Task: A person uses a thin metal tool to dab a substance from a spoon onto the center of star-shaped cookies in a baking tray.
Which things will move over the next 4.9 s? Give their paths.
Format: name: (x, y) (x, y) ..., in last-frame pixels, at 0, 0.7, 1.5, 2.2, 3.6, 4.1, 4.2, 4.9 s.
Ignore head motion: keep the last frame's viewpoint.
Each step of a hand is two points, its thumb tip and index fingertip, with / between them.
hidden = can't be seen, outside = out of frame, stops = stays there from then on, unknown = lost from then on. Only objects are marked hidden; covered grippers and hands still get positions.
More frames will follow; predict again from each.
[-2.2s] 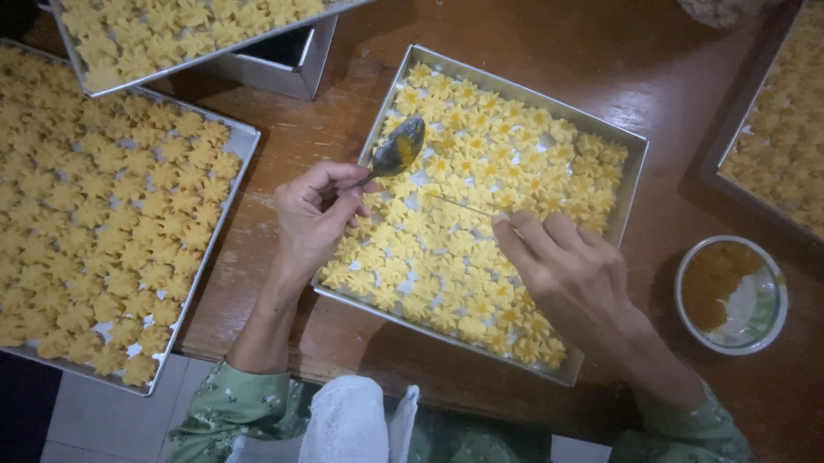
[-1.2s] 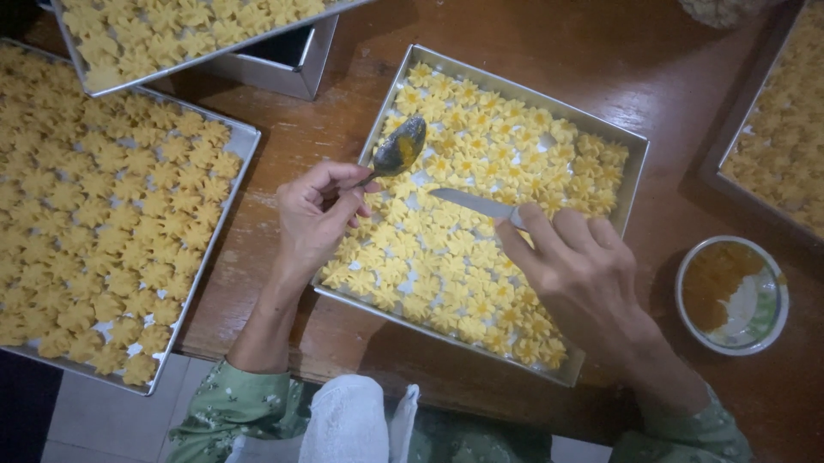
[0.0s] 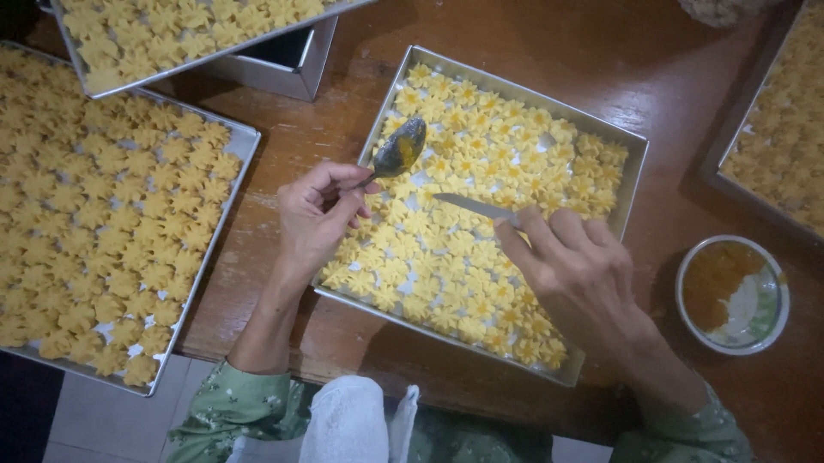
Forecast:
metal spoon: (385, 163) (386, 163) (386, 163) (387, 163) (386, 164) (385, 160) (385, 156) (410, 165)
thin metal knife: (505, 215) (508, 213) (500, 212) (500, 212) (505, 213) (511, 210) (515, 206) (560, 201)
left hand: (360, 193)/(368, 172) (361, 192)/(369, 174) (361, 192)/(368, 173) (361, 193)/(369, 175) (361, 193)/(369, 175) (361, 189)/(368, 170) (365, 185)/(369, 164) (393, 189)/(399, 175)
right hand: (528, 224)/(513, 227) (531, 228)/(516, 227) (531, 230)/(512, 223) (524, 232)/(507, 222) (534, 230)/(511, 222) (552, 236)/(524, 223) (568, 238)/(534, 220) (640, 222)/(578, 209)

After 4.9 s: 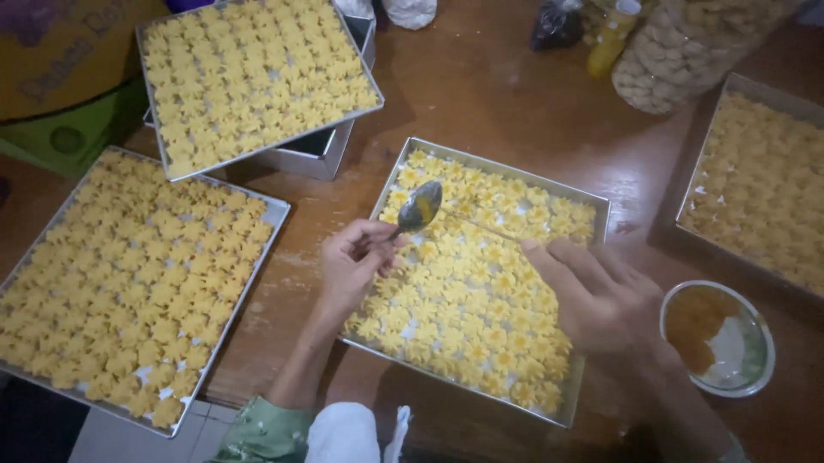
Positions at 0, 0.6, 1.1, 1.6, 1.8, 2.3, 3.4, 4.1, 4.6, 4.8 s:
thin metal knife: (518, 240) (512, 235) (504, 237) (505, 238) (501, 238) (510, 235) (511, 232) (509, 262) stops
left hand: (392, 242)/(396, 231) (390, 245)/(396, 235) (389, 246)/(395, 236) (387, 245)/(395, 235) (388, 246)/(396, 236) (388, 247)/(394, 234) (385, 248)/(390, 235) (376, 250)/(381, 236) stops
right hand: (582, 255)/(530, 245) (580, 255)/(525, 239) (559, 254)/(521, 243) (564, 256)/(521, 244) (559, 260)/(517, 243) (569, 260)/(524, 239) (565, 262)/(525, 237) (543, 274)/(519, 265) (532, 276)/(512, 265) (536, 279)/(512, 267)

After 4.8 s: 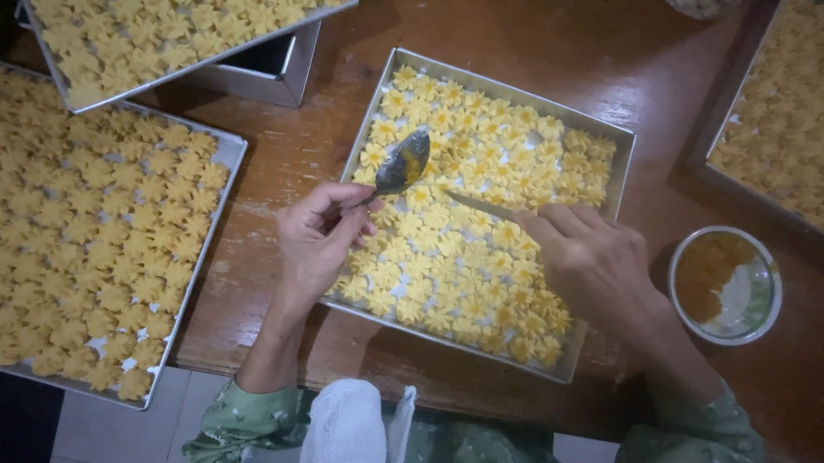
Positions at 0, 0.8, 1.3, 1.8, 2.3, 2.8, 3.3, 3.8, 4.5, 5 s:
metal spoon: (386, 180) (386, 180) (386, 180) (386, 179) (388, 177) (398, 183) (402, 186) stops
thin metal knife: (512, 216) (517, 201) (519, 203) (521, 201) (540, 208) stops
left hand: (362, 208)/(369, 191) (362, 209)/(368, 189) (362, 208)/(368, 191) (361, 208)/(367, 188) (369, 204)/(375, 191) (377, 208)/(383, 194) stops
right hand: (548, 233)/(521, 219) (543, 216)/(523, 213) (544, 221)/(526, 215) (557, 231)/(533, 217) (629, 229)/(564, 211) (621, 234)/(556, 216) (602, 227)/(553, 217) (603, 219)/(552, 216) (619, 227)/(560, 213) (626, 239)/(556, 213)

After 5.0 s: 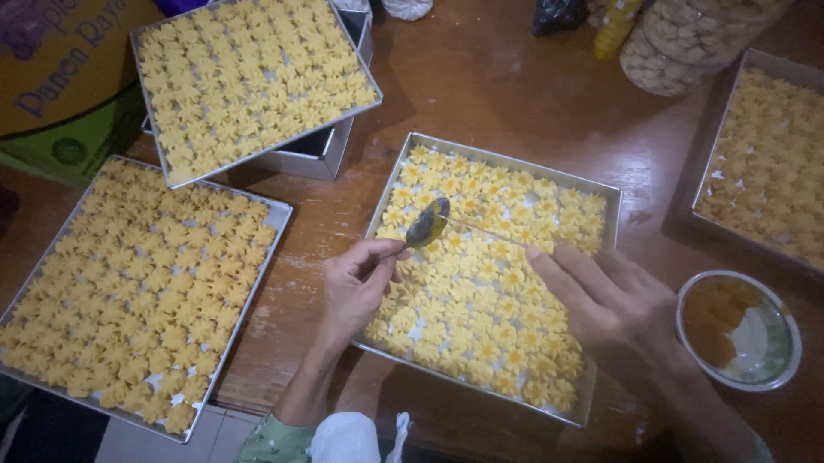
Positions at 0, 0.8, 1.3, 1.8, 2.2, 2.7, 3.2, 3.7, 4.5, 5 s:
thin metal knife: (520, 243) (531, 234) (542, 257) (541, 260) (536, 259) (541, 259) (546, 258) (542, 253) (527, 247) (518, 251)
right hand: (600, 271)/(536, 249) (602, 259)/(546, 241) (582, 290)/(556, 261) (585, 288)/(549, 263) (580, 282)/(545, 260) (574, 280)/(549, 264) (573, 285)/(550, 267) (572, 285)/(547, 260) (605, 262)/(546, 250) (577, 269)/(535, 255)

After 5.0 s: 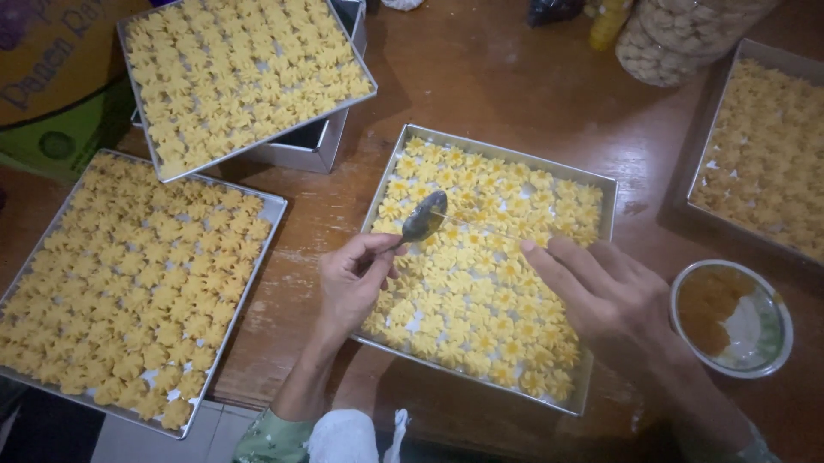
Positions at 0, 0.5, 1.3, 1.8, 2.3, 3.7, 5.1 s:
thin metal knife: (515, 240) (515, 239) (516, 239) (516, 241) (515, 239) (516, 238) (533, 227)
right hand: (574, 258)/(532, 244) (579, 251)/(530, 243) (586, 249)/(532, 243) (573, 248)/(532, 249) (587, 254)/(531, 243) (586, 253)/(534, 245) (610, 249)/(550, 230)

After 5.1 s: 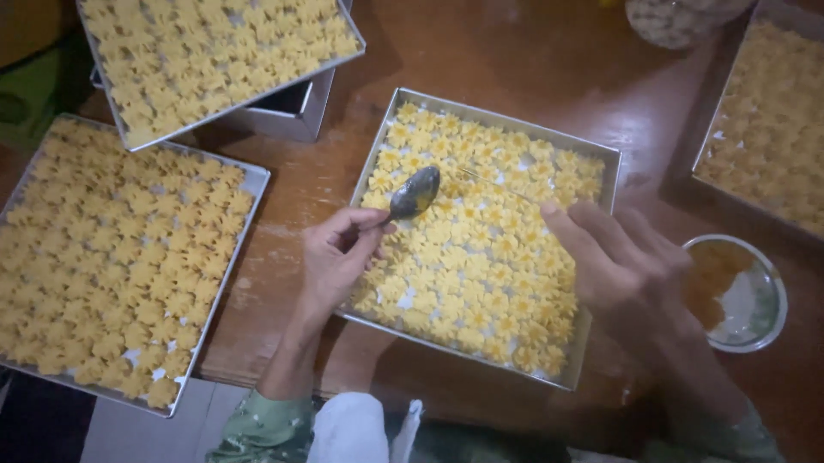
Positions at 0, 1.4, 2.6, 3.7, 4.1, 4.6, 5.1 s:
metal spoon: (399, 208) (400, 212) (370, 211) (355, 229) (358, 229) (360, 228) (358, 219)
thin metal knife: (536, 202) (522, 216) (525, 209) (457, 224) (463, 222) (465, 221) (464, 198)
left hand: (382, 225)/(386, 213) (382, 234)/(386, 216) (357, 234)/(359, 221) (324, 249)/(338, 238) (322, 250)/(342, 235) (328, 252)/(344, 241) (328, 243)/(340, 233)
right hand: (616, 225)/(554, 205) (544, 235)/(530, 206) (576, 218)/(542, 214) (503, 224)/(465, 224) (498, 232)/(470, 215) (496, 237)/(473, 216) (506, 224)/(477, 203)

